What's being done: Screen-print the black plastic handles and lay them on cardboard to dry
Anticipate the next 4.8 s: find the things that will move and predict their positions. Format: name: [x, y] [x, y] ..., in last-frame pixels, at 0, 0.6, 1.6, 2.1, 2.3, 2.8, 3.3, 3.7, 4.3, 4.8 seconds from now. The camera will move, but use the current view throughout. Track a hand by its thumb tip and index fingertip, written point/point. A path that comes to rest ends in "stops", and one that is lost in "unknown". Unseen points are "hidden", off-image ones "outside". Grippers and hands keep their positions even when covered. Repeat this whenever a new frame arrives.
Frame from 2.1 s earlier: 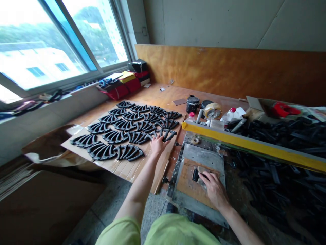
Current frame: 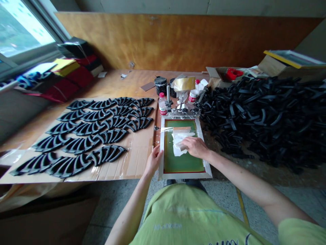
yellow-edged screen printing frame: [183, 146] [190, 143] [198, 104] [198, 104] [201, 103] [183, 147] [183, 147] [183, 147] [198, 102] [189, 100]
ink squeegee: [181, 143] [185, 121] hidden hidden hidden [183, 130] [185, 154] [183, 144] hidden hidden
black plastic handle: hidden hidden [145, 145] [145, 152] stops
black plastic handle: hidden hidden [218, 132] [186, 145] [182, 147] hidden hidden hidden [185, 147] [166, 153]
left hand: [163, 150]/[161, 146] [156, 137]/[160, 137] [150, 149]/[150, 153] [151, 124]/[153, 124] [146, 104]/[157, 112] [164, 151]/[160, 145] [163, 151]/[161, 146] [162, 151]/[161, 145] [149, 107]/[158, 109] [169, 152]/[172, 157]
right hand: [188, 148]/[184, 150] [199, 117]/[199, 111] [216, 134]/[216, 130] [190, 145]/[184, 144] [185, 150]/[179, 147] [188, 132]/[187, 121] [189, 153]/[186, 155] [185, 148]/[180, 146] [193, 141]/[197, 140] [183, 154]/[184, 155]

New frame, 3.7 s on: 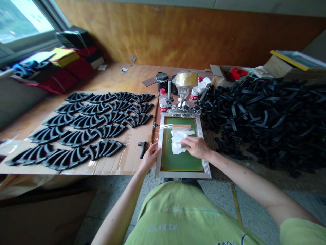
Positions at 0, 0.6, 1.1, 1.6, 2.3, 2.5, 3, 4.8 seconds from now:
yellow-edged screen printing frame: [182, 145] [200, 100] [191, 97] [191, 97] [186, 145] [182, 144] [182, 144] [199, 100]
ink squeegee: [182, 142] hidden hidden hidden [186, 126] [186, 126] [185, 150] hidden
black plastic handle: hidden [184, 146] [164, 150] [136, 148] stops
left hand: [161, 148]/[159, 143] [149, 101]/[158, 105] [168, 149]/[171, 155] [142, 148]/[137, 154] [153, 139]/[158, 140] [161, 151]/[157, 143] [161, 151]/[158, 145] unknown
right hand: [184, 146]/[179, 144] [193, 140]/[196, 139] [181, 152]/[182, 153] [215, 137]/[214, 130] unknown

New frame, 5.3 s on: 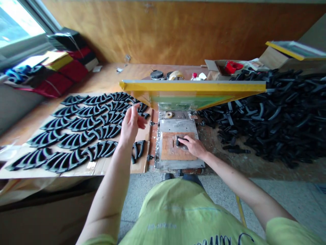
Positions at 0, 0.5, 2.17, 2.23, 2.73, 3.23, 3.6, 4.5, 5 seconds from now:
yellow-edged screen printing frame: [188, 94] [181, 140] [191, 113] [191, 95] [175, 95] [175, 95] [175, 95] [179, 142] [179, 141]
ink squeegee: hidden [178, 117] [178, 117] hidden hidden hidden hidden [175, 130] [177, 144]
black plastic handle: [181, 141] hidden [181, 143] [181, 142] [158, 153] [124, 160] stops
black plastic handle: hidden hidden hidden hidden hidden [223, 135] [181, 143] hidden hidden
left hand: [135, 110]/[142, 111] [148, 140]/[154, 139] [136, 106]/[149, 109] [136, 98]/[149, 102] [159, 153]/[164, 157] [133, 159]/[131, 168] [136, 123]/[141, 126] [158, 151]/[155, 146] [158, 151]/[157, 148]
right hand: [187, 143]/[180, 139] [203, 129]/[198, 128] [193, 131]/[196, 129] [186, 140]/[190, 138] [170, 157]/[168, 156] [226, 137]/[220, 135] [184, 143]/[179, 141] [180, 136]/[179, 134] [183, 145]/[179, 146]

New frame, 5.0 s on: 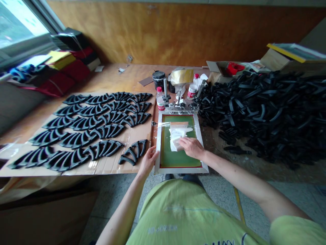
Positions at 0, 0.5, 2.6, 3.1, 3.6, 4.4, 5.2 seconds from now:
yellow-edged screen printing frame: [181, 142] [184, 141] [199, 94] [199, 94] [199, 94] [199, 94] [181, 141]
ink squeegee: [179, 144] [180, 119] hidden hidden hidden hidden [178, 126]
black plastic handle: [144, 146] hidden [145, 144] [148, 130] [145, 130] stops
black plastic handle: [138, 148] hidden [139, 146] [143, 130] [140, 131] stops
black plastic handle: [132, 153] [132, 153] [132, 148] [137, 131] [134, 131] stops
black plastic handle: [126, 160] [126, 160] [125, 155] [130, 132] [128, 135] stops
black plastic handle: hidden hidden [120, 162] [124, 136] [123, 139] stops
black plastic handle: hidden hidden hidden hidden [247, 141] [179, 142] hidden
left hand: [160, 151]/[158, 147] [153, 139]/[155, 137] [144, 151]/[137, 149] [144, 137]/[138, 133] [144, 138]/[139, 135] [143, 112]/[144, 110] [160, 149]/[156, 142]
right hand: [185, 146]/[180, 146] [192, 114]/[192, 105] unknown

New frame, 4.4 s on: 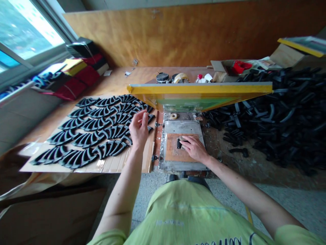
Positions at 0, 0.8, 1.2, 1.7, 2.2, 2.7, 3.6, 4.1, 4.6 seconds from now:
yellow-edged screen printing frame: [195, 96] [184, 143] [183, 142] [183, 143] [200, 108] [185, 101] stops
ink squeegee: hidden [181, 128] [184, 149] [179, 130] [183, 97] stops
black plastic handle: [138, 133] [138, 133] [138, 133] [138, 133] [138, 133] [138, 133] [134, 136] [133, 157] [134, 161]
black plastic handle: [182, 143] hidden hidden hidden [186, 143] [189, 140] [159, 141] [151, 135] [147, 131]
left hand: [146, 114]/[147, 112] [163, 150]/[159, 143] [162, 150]/[161, 144] [162, 149]/[159, 143] [143, 105]/[153, 110] [145, 136]/[147, 138] [135, 130]/[136, 134] [137, 156]/[136, 162] [137, 161]/[137, 167]
right hand: [184, 147]/[179, 143] [183, 130]/[181, 124] [188, 148]/[186, 151] [181, 135]/[177, 127] [196, 135]/[199, 137] [193, 143]/[197, 147] [156, 149]/[161, 147] [145, 138]/[150, 138] [143, 134]/[145, 135]

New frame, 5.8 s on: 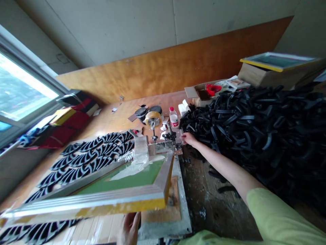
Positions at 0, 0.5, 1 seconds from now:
black plastic handle: [114, 217] [119, 220] [124, 222]
white tissue: [179, 137] [182, 137] [186, 137]

